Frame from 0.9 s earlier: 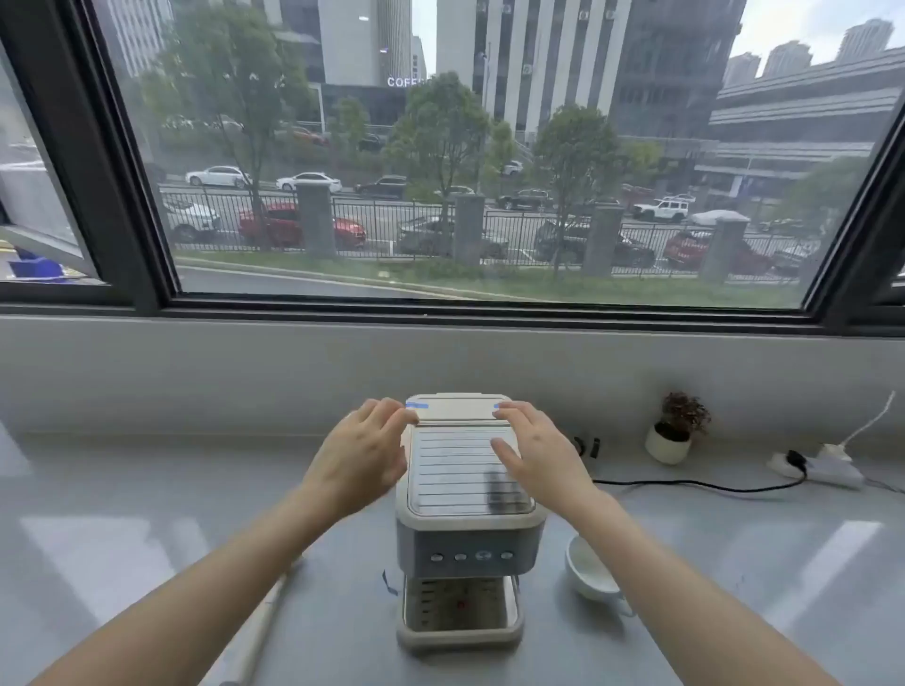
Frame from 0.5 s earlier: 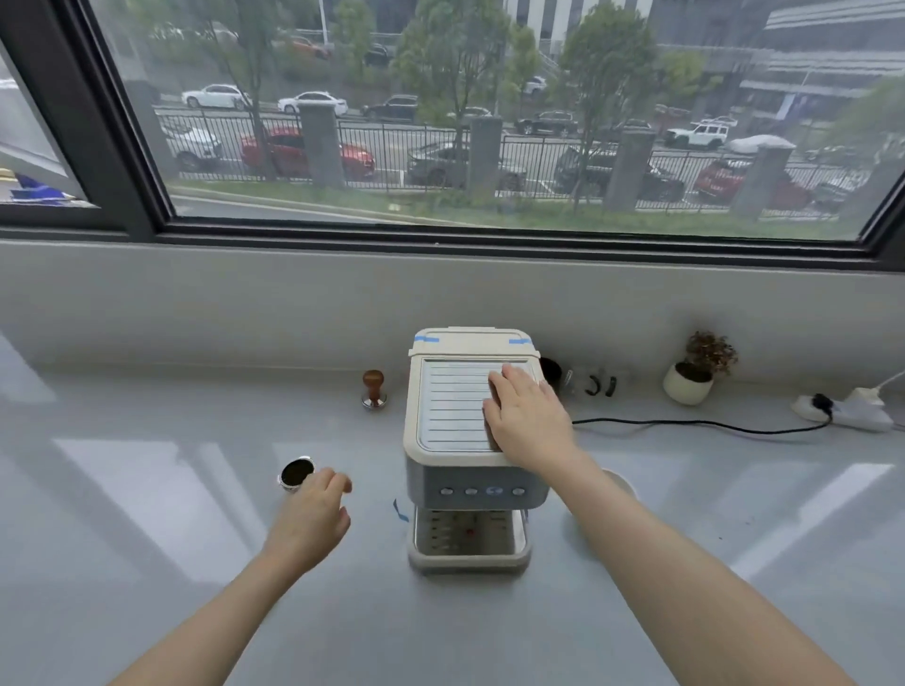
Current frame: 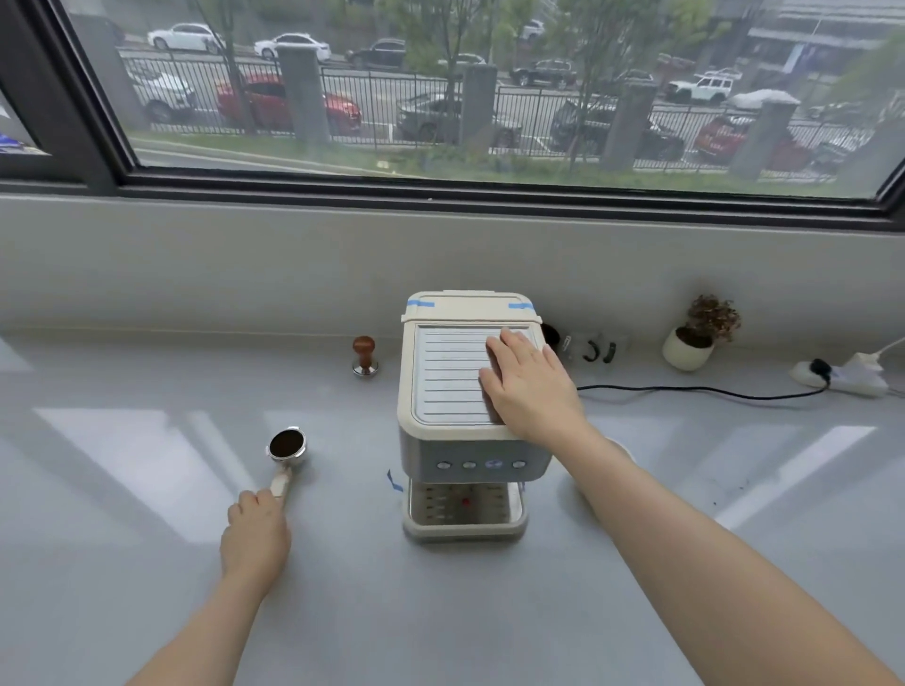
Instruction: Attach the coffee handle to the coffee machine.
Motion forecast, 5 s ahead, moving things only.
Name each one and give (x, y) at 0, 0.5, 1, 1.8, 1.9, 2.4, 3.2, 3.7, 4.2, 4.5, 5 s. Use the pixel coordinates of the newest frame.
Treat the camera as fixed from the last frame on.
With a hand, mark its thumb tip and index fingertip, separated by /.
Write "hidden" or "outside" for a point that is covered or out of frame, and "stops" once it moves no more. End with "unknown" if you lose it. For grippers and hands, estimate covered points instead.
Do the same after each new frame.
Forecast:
portafilter with cream handle: (281, 480) (305, 480) (409, 518) (408, 490) (408, 489) (444, 509) (460, 516) (462, 517) (467, 514) (465, 516) (462, 530)
left hand: (262, 546)/(265, 530) (299, 529)/(291, 524) (379, 558)/(397, 537) (397, 504)/(418, 481) (399, 504)/(419, 480) (438, 541)/(443, 508) (478, 531)/(468, 542) (484, 532)/(473, 546) (489, 528)/(478, 545) (479, 530)/(475, 542) (426, 391)/(418, 366)
right hand: (488, 365)/(493, 334) (488, 365)/(493, 335) (489, 366)/(494, 335) (489, 366)/(494, 335) (489, 365)/(494, 335) (490, 366)/(494, 335) (490, 366)/(494, 336) (489, 366)/(495, 335) (490, 366)/(495, 335) (489, 365)/(494, 335) (500, 378)/(494, 352)

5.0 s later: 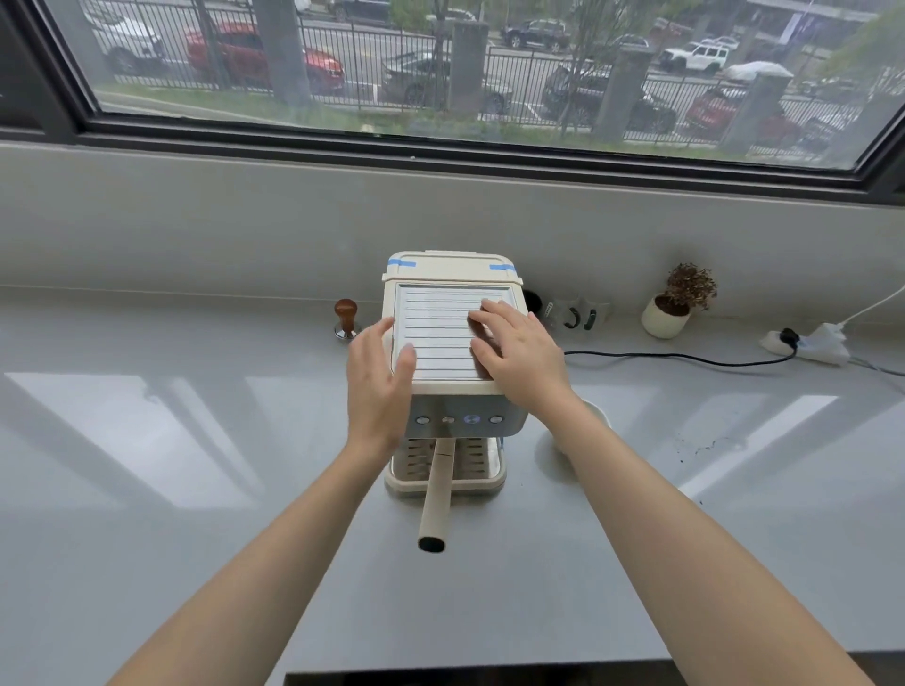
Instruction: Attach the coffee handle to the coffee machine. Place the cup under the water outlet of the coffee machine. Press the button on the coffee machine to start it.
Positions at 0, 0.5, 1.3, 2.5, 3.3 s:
white cup: (591, 419) (591, 419) (556, 418) (456, 454) (460, 458)
left hand: (404, 345)/(396, 322) (397, 362)/(413, 340) stops
right hand: (478, 335)/(473, 310) (585, 401)/(599, 380) (572, 451)/(557, 461) (482, 443)/(498, 423) (465, 419)/(512, 362)

